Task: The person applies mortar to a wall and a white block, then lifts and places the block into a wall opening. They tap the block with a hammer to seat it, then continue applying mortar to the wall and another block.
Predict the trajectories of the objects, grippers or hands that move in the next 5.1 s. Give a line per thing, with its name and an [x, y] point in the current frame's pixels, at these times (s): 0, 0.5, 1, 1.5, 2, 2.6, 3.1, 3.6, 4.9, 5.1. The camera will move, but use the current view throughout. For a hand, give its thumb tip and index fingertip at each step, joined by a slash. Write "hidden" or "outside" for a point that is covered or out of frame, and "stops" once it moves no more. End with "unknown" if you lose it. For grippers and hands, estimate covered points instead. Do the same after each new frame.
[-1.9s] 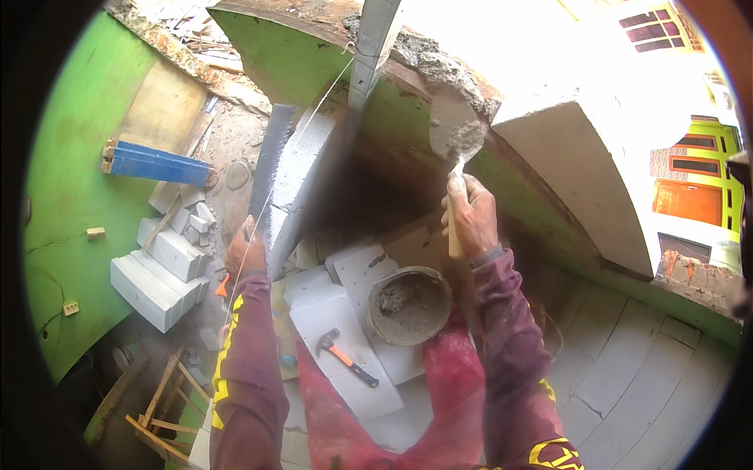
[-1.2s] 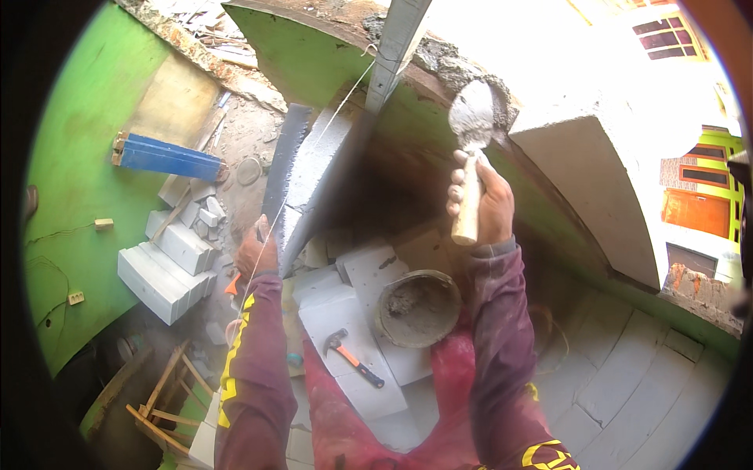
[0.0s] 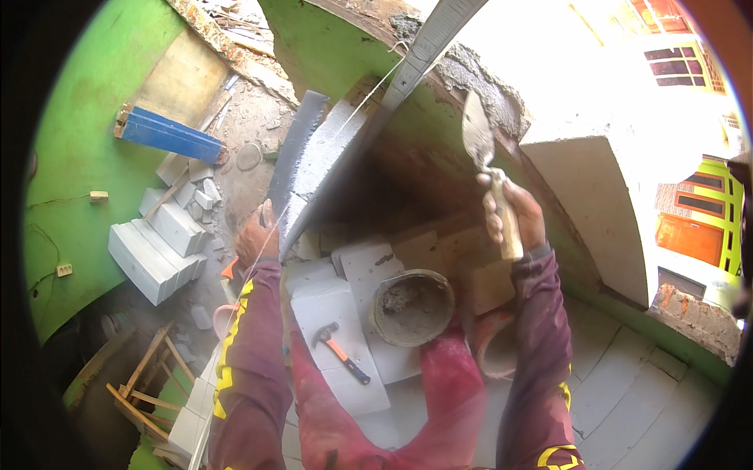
mortar trowel with wooden handle: [485, 162] [503, 35] [494, 192] [436, 308] [405, 321] [428, 320] [515, 95] [477, 8] [416, 324] [427, 327]
right hand: [504, 180]/[478, 178] [494, 85]/[501, 72] [493, 245]/[490, 226] [433, 339]/[440, 333] [407, 346]/[409, 344] [439, 345]/[443, 336] [533, 153]/[525, 150] [489, 64]/[486, 59] [424, 353]/[426, 346] [434, 354]/[437, 346]

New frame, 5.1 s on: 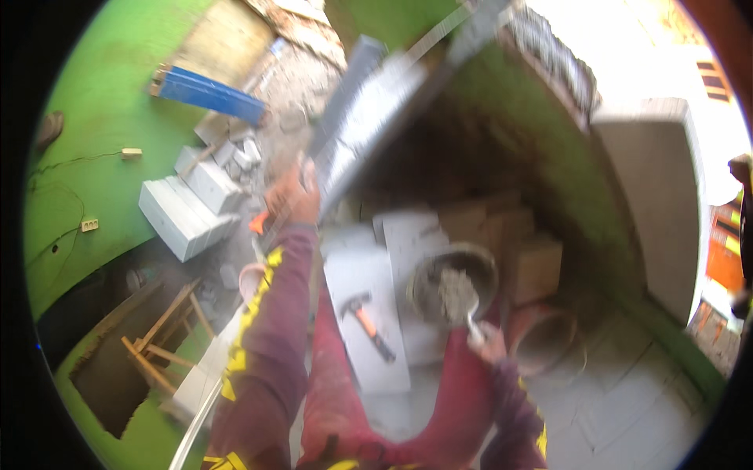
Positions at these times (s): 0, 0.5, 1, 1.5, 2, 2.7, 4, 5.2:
mortar trowel with wooden handle: [466, 310] [456, 48] outside [489, 309] [446, 304] [464, 311] outside outside
left hand: [310, 167]/[296, 158] [319, 169]/[308, 158] [324, 172]/[312, 161] [315, 168]/[305, 158] [306, 161]/[290, 158] [310, 166]/[298, 159] [324, 173]/[311, 160] [322, 173]/[310, 161]
right hand: [468, 340]/[473, 332] [504, 147]/[485, 125] outside [480, 354]/[485, 341] [439, 324]/[445, 320] [468, 341]/[473, 329] outside outside

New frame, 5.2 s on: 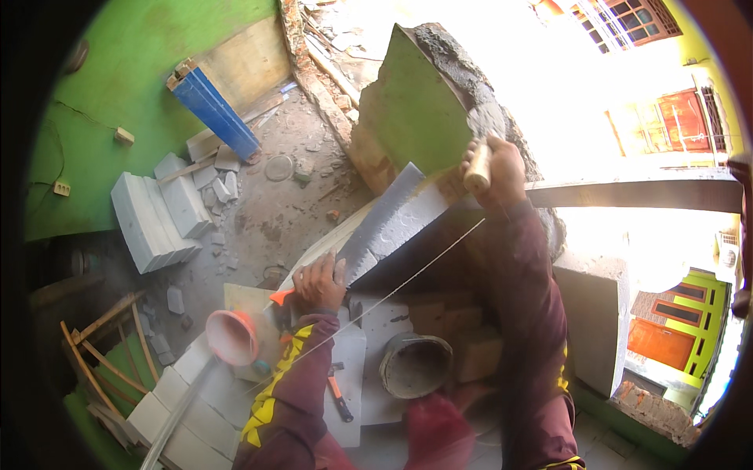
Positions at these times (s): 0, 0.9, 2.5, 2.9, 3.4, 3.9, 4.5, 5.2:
mortar trowel with wooden handle: [485, 132] [483, 106] [436, 381] [413, 386] [426, 392] [583, 249] [571, 221] [528, 119]
left hand: [340, 263]/[331, 249] [344, 262]/[333, 247] [334, 255]/[325, 242] [327, 253]/[312, 242] [323, 252]/[305, 246] [333, 259]/[326, 245] [338, 261]/[329, 246] [339, 263]/[329, 250]
right hand: [487, 132]/[475, 137] [483, 114]/[493, 129] [433, 403]/[437, 402] [417, 404]/[418, 397] [439, 413]/[439, 407] [565, 290]/[563, 278] [570, 245]/[564, 239] [559, 138]/[553, 141]

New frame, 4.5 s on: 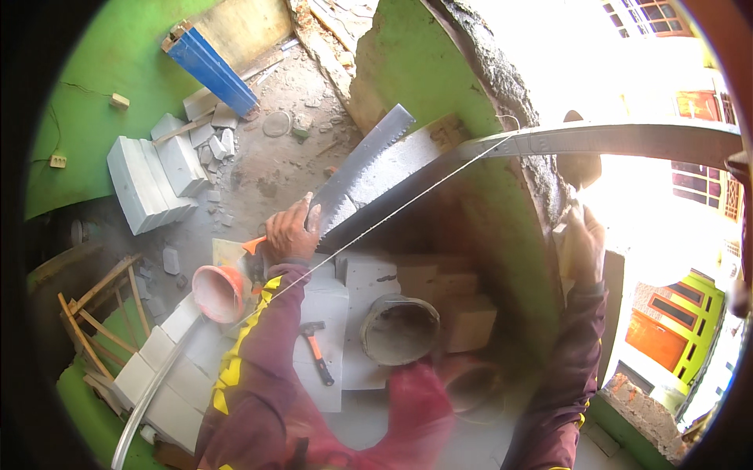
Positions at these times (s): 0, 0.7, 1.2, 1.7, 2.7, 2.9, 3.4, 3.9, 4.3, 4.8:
mortar trowel with wooden handle: [576, 182] [530, 60] [518, 64] [539, 93] [562, 148] [575, 168] [564, 152] [566, 205] [552, 203] [554, 197]
left hand: [316, 210]/[308, 193] [317, 212]/[308, 197] [317, 211]/[307, 195] [317, 212]/[307, 196] [314, 208]/[307, 193] [313, 209]/[306, 192] [313, 208]/[307, 193] [303, 205]/[296, 194] [293, 203]/[280, 197] [291, 205]/[276, 199]
right hand: [575, 208]/[568, 202] [565, 82]/[558, 88] [548, 65]/[556, 80] [568, 96]/[582, 115] [592, 150]/[598, 170] [597, 173]/[612, 199] [584, 157]/[605, 184] [575, 218]/[574, 232] [540, 236]/[545, 229] [539, 234]/[544, 223]

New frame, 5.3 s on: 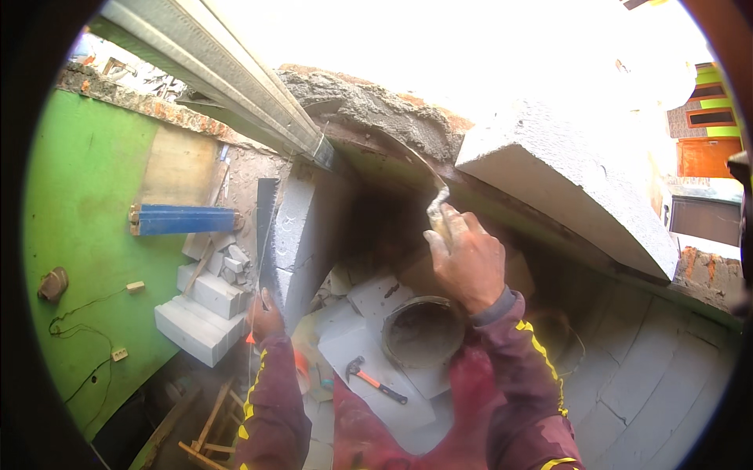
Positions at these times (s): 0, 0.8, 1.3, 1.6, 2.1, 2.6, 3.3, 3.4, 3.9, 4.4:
mortar trowel with wooden handle: [433, 179] [455, 197] [557, 203] [434, 171] [472, 299] [542, 340] [476, 332] [474, 325] [468, 320] [464, 322]
claw hammer with orange and black handle: [373, 382] [373, 382] [373, 382] [373, 382] [373, 382] [373, 382] [372, 380] [371, 381] [323, 385] [303, 364]
left hand: [265, 291]/[258, 292] [269, 289]/[260, 284] [270, 286]/[262, 279] [269, 285]/[258, 277] [269, 288]/[255, 279] [324, 368]/[310, 358] [373, 369]/[358, 374] [372, 371]/[361, 374] [319, 375]/[316, 374] [304, 364]/[302, 364]
right hand: [434, 236]/[445, 209] [438, 258]/[458, 232] [456, 269]/[504, 238] [426, 213]/[444, 197] [449, 300]/[455, 278] [446, 315]/[458, 297] [455, 352]/[459, 350] [455, 349]/[459, 348] [443, 343]/[448, 340] [443, 343]/[446, 341]

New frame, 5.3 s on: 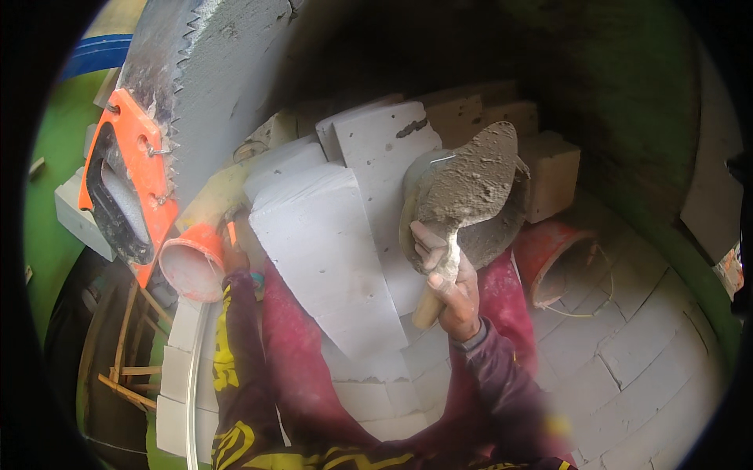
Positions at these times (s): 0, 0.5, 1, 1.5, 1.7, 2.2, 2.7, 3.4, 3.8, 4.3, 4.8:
mortar trowel with wooden handle: [459, 211] [477, 200] [625, 246] [671, 243] [653, 217] [667, 269] [410, 274] [408, 270] [461, 205] [459, 201] [477, 202]
grey mortar bucket: [466, 211] [477, 216] [501, 219] [593, 202] [584, 197] stops
white block with mortar stains: [386, 176] [386, 176] [386, 176] [386, 176] [386, 176] [386, 176] [386, 176] [386, 176] [400, 203] [408, 200] [445, 224]
left hand: [237, 244]/[227, 238] [243, 266]/[229, 256] [426, 278]/[409, 257] [562, 260]/[544, 233] [565, 255]/[548, 228] [304, 215]/[286, 203] [261, 197]/[244, 197] [249, 197]/[230, 190] [336, 96]/[321, 107] [337, 114]/[343, 111] [424, 194]/[358, 164]
right hand: [433, 277]/[429, 260] [446, 272]/[441, 245] [604, 293]/[594, 277] [645, 266]/[643, 260] [631, 235]/[630, 232] [627, 285]/[632, 271] [392, 298]/[394, 289] [391, 294]/[401, 280] [441, 224]/[446, 219] [443, 214]/[443, 212] [463, 223]/[457, 218]

